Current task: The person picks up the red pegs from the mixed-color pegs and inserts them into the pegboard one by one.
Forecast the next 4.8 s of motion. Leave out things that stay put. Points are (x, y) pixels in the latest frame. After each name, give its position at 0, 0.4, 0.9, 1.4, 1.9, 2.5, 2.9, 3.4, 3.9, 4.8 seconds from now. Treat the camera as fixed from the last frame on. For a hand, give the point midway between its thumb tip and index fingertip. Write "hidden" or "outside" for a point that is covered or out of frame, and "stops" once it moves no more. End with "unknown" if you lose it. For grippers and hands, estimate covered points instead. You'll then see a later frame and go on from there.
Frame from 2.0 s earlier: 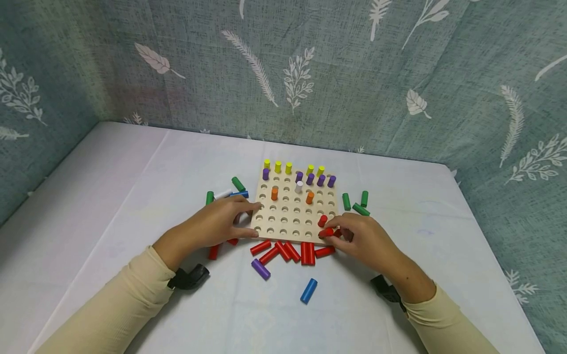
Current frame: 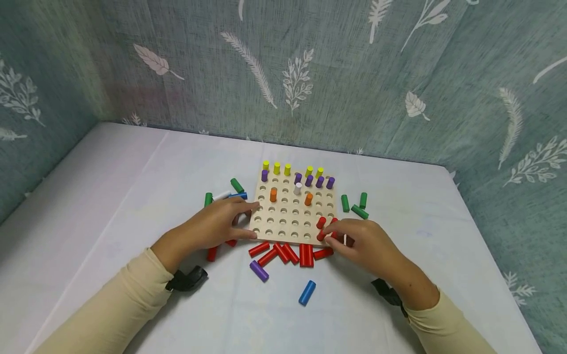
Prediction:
red wooden peg: (323, 253) (323, 253) (322, 254) (322, 256) (323, 257) (323, 249) (321, 244) (321, 241) (324, 237) (326, 239)
right hand: (317, 238) (314, 252) (314, 257) (314, 259) (315, 258) (314, 253) (312, 249) (313, 246) (315, 240) (317, 242)

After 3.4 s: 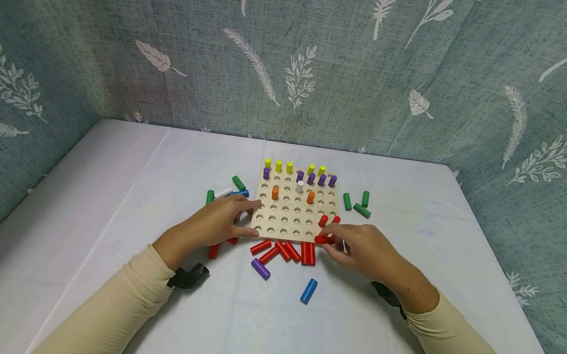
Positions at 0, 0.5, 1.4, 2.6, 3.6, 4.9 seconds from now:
red wooden peg: (323, 240) (326, 236) (328, 238) (321, 213) (314, 213) (314, 221)
right hand: (314, 244) (316, 239) (319, 241) (311, 217) (305, 218) (305, 222)

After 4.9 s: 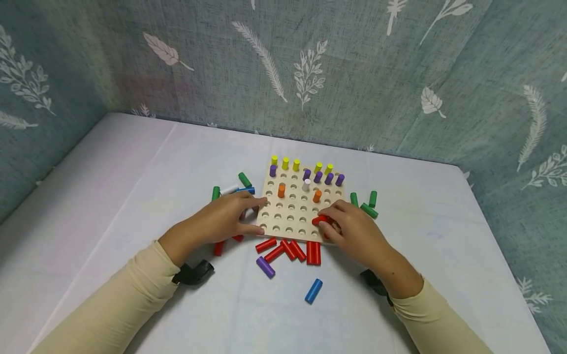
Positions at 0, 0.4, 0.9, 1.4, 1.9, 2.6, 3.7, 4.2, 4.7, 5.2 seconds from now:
right hand: (312, 221) (311, 220) (311, 222) (310, 218) (310, 216) (316, 223) (309, 255) (308, 257) (308, 257) (309, 248)

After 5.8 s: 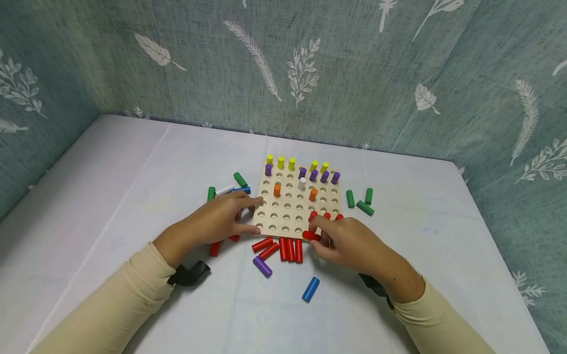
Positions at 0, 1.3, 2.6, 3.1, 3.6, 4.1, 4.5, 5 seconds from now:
red wooden peg: (311, 236) (315, 225) (314, 227) stops
right hand: (304, 241) (306, 228) (304, 229) (305, 231) (305, 233) (303, 226) (313, 221) (316, 223)

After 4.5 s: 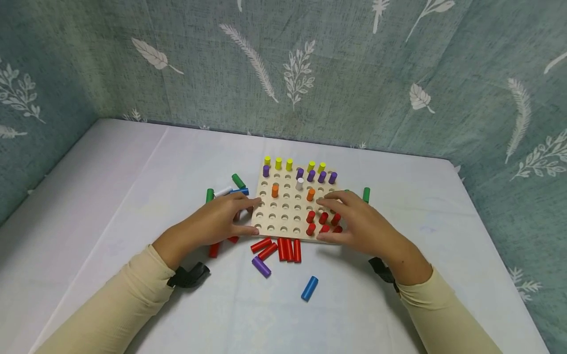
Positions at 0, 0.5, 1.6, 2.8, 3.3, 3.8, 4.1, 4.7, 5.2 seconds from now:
red wooden peg: (233, 239) (233, 239) (233, 238) (232, 232) (239, 220) (254, 209) (265, 201) (279, 205) (288, 205)
left hand: (254, 218) (254, 218) (230, 233) (231, 237) (238, 224) (250, 213) (264, 201) (278, 203) (284, 206)

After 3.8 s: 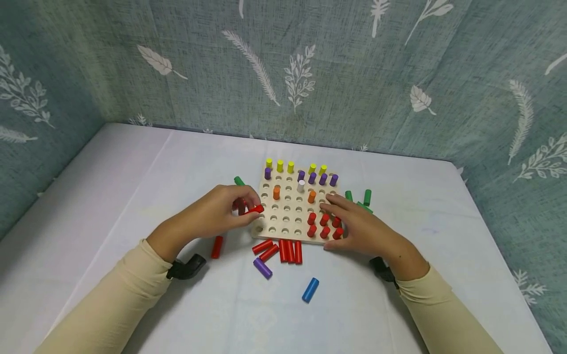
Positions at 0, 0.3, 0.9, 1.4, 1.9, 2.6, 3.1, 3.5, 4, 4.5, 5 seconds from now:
red wooden peg: (255, 210) (266, 202) (280, 206) (289, 207) (296, 215) stops
left hand: (252, 215) (266, 203) (279, 205) (285, 208) (290, 218) (291, 218) (295, 220) (294, 219) (271, 197) (251, 194) (241, 201)

